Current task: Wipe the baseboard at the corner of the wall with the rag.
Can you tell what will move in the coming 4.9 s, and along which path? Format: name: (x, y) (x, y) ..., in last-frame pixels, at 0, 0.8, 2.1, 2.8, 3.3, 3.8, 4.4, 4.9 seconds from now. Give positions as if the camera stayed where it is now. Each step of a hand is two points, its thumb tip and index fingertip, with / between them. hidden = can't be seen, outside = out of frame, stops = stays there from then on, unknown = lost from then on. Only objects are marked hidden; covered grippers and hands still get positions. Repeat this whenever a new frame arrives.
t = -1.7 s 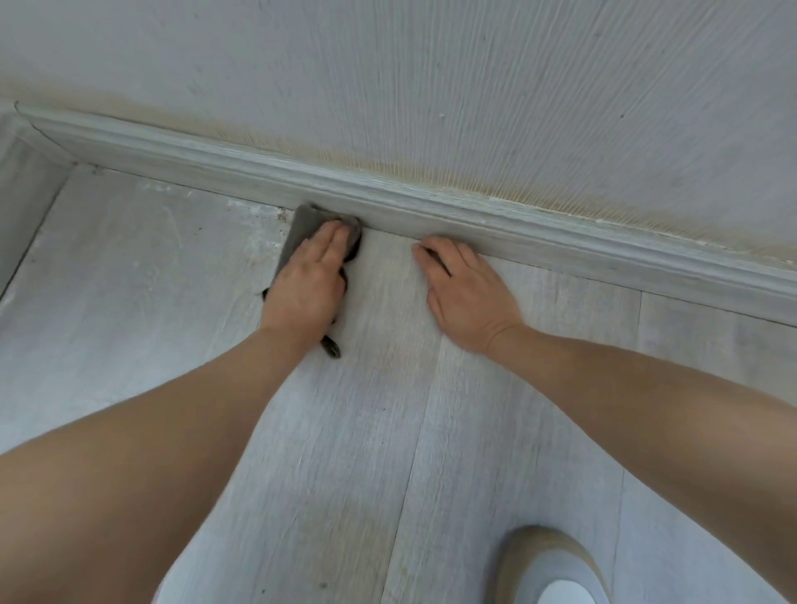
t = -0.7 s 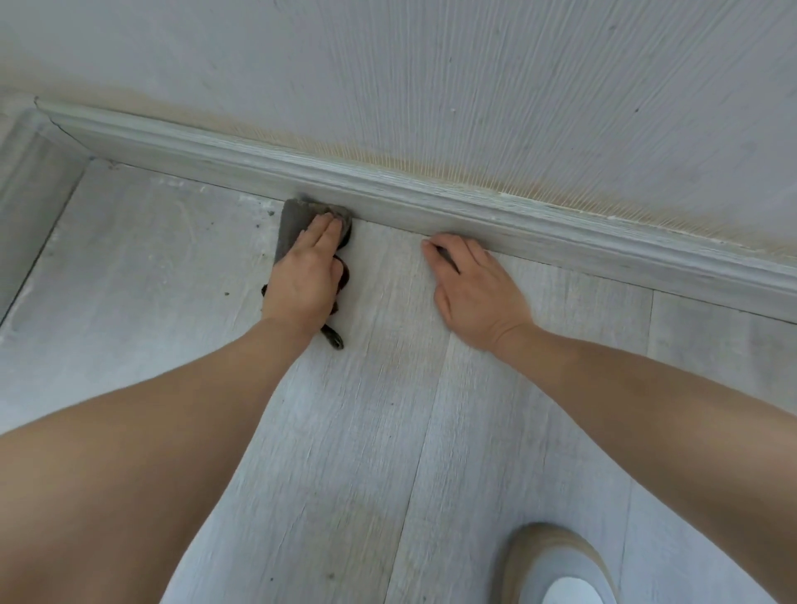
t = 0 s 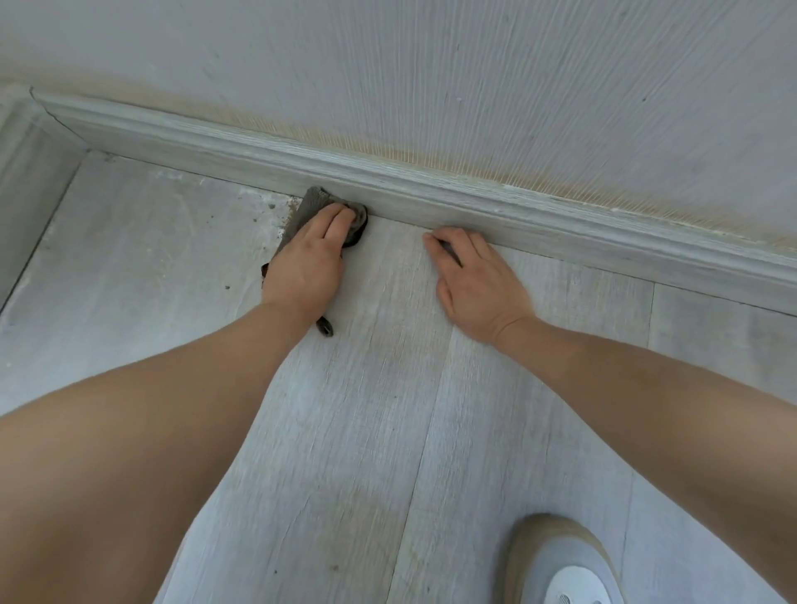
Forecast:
gray and purple rag: (318, 232) (327, 236) (276, 231) (304, 265) (274, 241) (267, 225) (237, 222) (222, 220)
left hand: (329, 248)/(344, 208) (347, 254)/(362, 222) (289, 237)/(304, 197) (322, 286)/(339, 253) (285, 247)/(300, 197) (282, 236)/(296, 207) (256, 233)/(263, 194) (235, 219)/(236, 174)
right hand: (441, 270)/(435, 234) (398, 255)/(384, 235) (382, 255)/(372, 228) (381, 256)/(371, 228) (380, 256)/(370, 227) (355, 246)/(333, 216) (337, 248)/(331, 216) (338, 248)/(334, 216)

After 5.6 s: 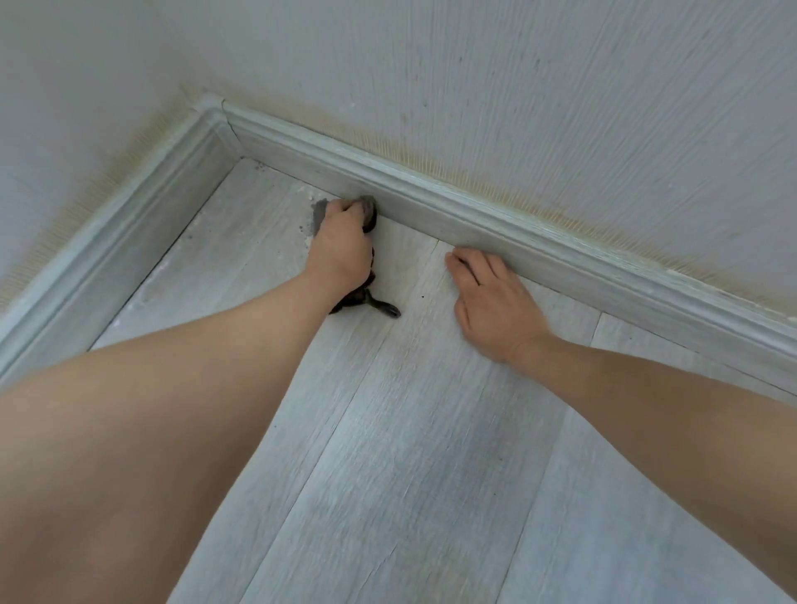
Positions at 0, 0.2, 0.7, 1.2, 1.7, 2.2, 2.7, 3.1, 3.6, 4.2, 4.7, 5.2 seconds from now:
gray and purple rag: (350, 247) (361, 268) (374, 280) (401, 246) (346, 223) (348, 222) (303, 212) (310, 212) (259, 193) (254, 197) (247, 189) (242, 190)
left hand: (355, 231)/(360, 212) (345, 233)/(368, 230) (346, 243)/(374, 238) (210, 287)/(201, 264) (217, 299)/(202, 276) (217, 300)/(205, 279) (214, 302)/(203, 281) (188, 279)/(191, 271) (183, 279)/(178, 269) stops
right hand: (462, 292)/(456, 262) (444, 282)/(434, 250) (351, 254)/(355, 230) (373, 274)/(380, 221) (353, 227)/(334, 202) (359, 220)/(340, 193) (309, 205)/(287, 174) (335, 197)/(321, 198) (278, 169)/(268, 165) (266, 184)/(244, 170) (256, 168)/(246, 163) (249, 165)/(244, 165)

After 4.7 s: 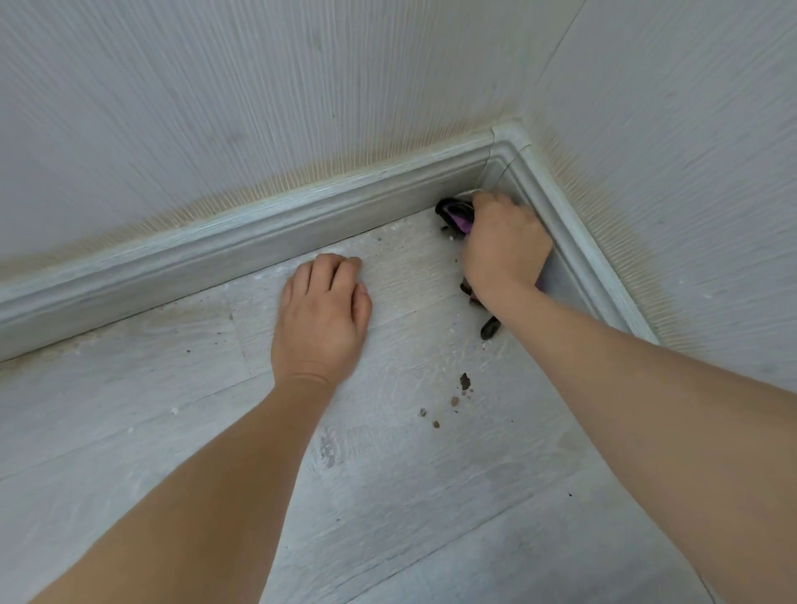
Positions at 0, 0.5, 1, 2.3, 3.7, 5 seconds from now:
gray and purple rag: (466, 228) (461, 225) (443, 235) (457, 228) (464, 265) (476, 251)
right hand: (495, 219)/(484, 203) (491, 212)/(481, 203) (466, 224)/(448, 204) (482, 217)/(477, 186) (474, 261)/(459, 207) (495, 265)/(496, 202)

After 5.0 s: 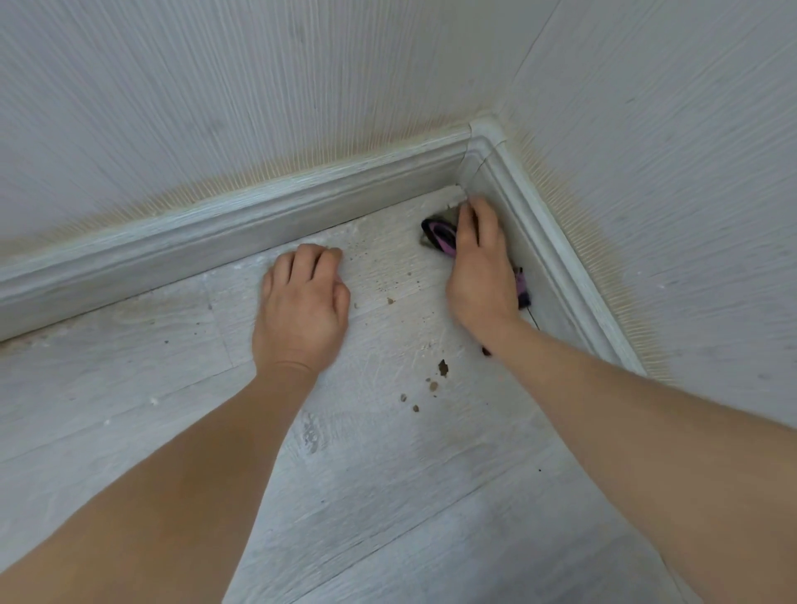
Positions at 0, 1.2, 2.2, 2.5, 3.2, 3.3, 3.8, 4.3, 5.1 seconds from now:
gray and purple rag: (452, 244) (386, 261) (397, 280) (496, 318) (545, 412) (524, 403) (350, 306) (343, 290) (428, 227)
left hand: (333, 276)/(333, 254) (292, 324)/(297, 300) (308, 339)/(309, 315) (308, 339)/(312, 315) (305, 341)/(311, 313) (306, 340)/(311, 314) (294, 333)/(307, 306) (198, 340)/(212, 313) (205, 346)/(218, 321)
right hand: (469, 257)/(471, 196) (407, 253)/(378, 206) (417, 278)/(388, 232) (511, 326)/(506, 267) (552, 444)/(565, 380) (523, 428)/(547, 366) (372, 329)/(377, 268) (353, 311)/(354, 249) (439, 229)/(430, 193)

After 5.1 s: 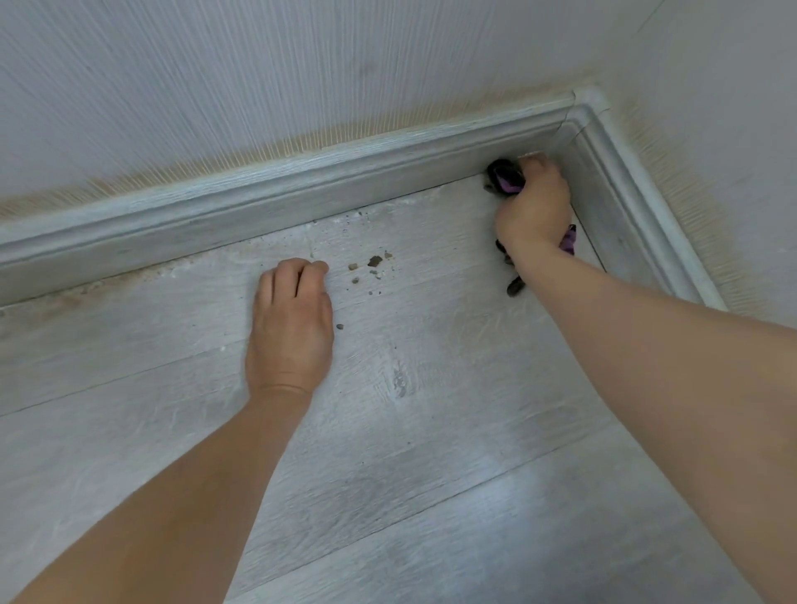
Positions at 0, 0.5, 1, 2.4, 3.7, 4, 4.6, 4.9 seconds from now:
gray and purple rag: (514, 197) (529, 193) (512, 209) (392, 244) (406, 235) (361, 248) (329, 254) (465, 231)
left hand: (313, 287)/(317, 270) (315, 285)/(318, 269) (317, 285)/(320, 269) (296, 282)/(306, 269) (251, 307)/(258, 284) stops
right hand: (527, 198)/(518, 164) (548, 190)/(535, 153) (531, 213)/(509, 165) (414, 250)/(379, 206) (419, 236)/(390, 205) (380, 239)/(336, 214) (339, 248)/(294, 225) (479, 236)/(464, 187)

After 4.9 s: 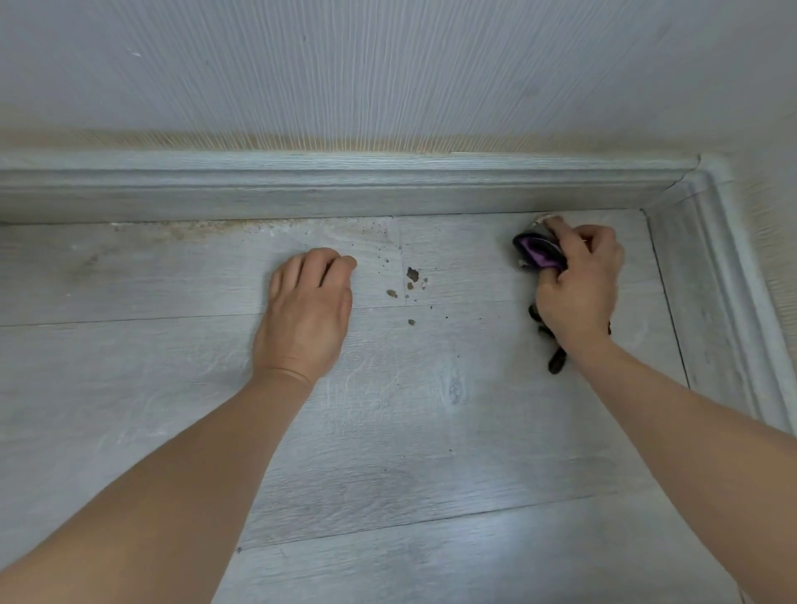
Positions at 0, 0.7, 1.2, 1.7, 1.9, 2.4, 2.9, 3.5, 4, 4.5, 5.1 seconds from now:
gray and purple rag: (547, 262) (461, 273) (481, 255) (450, 252) (450, 253) (456, 265) (384, 275) (74, 380) outside outside (60, 293)
left hand: (337, 281)/(344, 262) (335, 282)/(345, 263) (333, 279)/(340, 263) (332, 278)/(340, 263) (333, 279)/(341, 265) (332, 280)/(341, 265) (328, 259)/(331, 258) outside/(16, 349) outside outside (59, 285)/(15, 231)
right hand: (560, 271)/(558, 220) (472, 296)/(480, 239) (502, 260)/(507, 215) (474, 254)/(463, 203) (459, 260)/(465, 210) (472, 270)/(483, 223) (395, 266)/(400, 215) (43, 385)/(101, 290) (194, 349)/(206, 291) (186, 359)/(205, 295) (195, 358)/(208, 295)

